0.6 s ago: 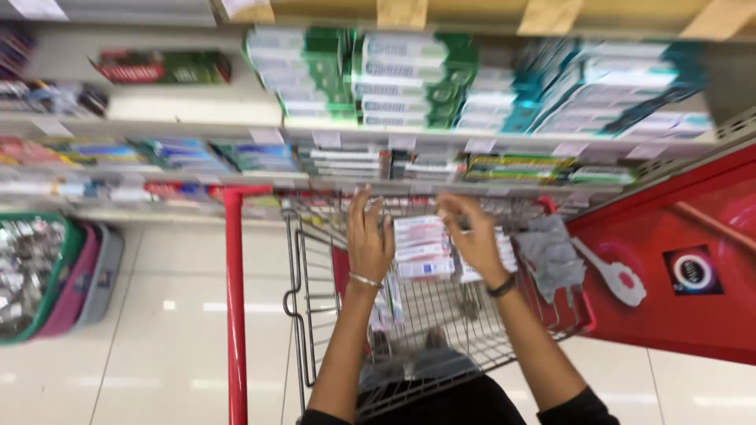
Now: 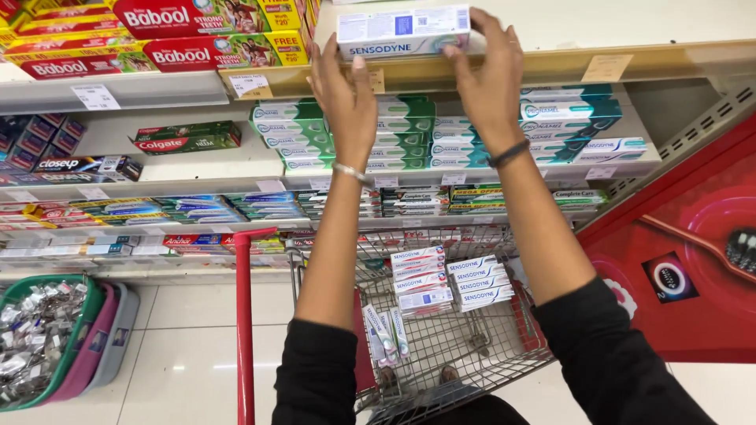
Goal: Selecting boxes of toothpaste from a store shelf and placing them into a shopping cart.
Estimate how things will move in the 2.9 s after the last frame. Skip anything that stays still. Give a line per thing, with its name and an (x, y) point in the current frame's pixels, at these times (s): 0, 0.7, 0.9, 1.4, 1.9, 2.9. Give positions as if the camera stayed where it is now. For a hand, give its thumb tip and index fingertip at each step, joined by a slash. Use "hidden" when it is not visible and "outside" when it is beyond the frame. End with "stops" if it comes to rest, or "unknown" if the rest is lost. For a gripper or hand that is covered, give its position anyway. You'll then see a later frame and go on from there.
white Sensodyne toothpaste box: (403, 32) (392, 322) (396, 332) (400, 334) (399, 334) (395, 331)
left hand: (359, 59)/(333, 35) (375, 309)/(370, 299) (383, 321)/(382, 308) (386, 322)/(392, 303) (394, 274)/(392, 259) (393, 32)/outside
right hand: (447, 50)/(469, 14) (406, 353)/(406, 342) (406, 364)/(413, 353) (405, 354)/(404, 341) (413, 278)/(410, 260) (414, 29)/outside

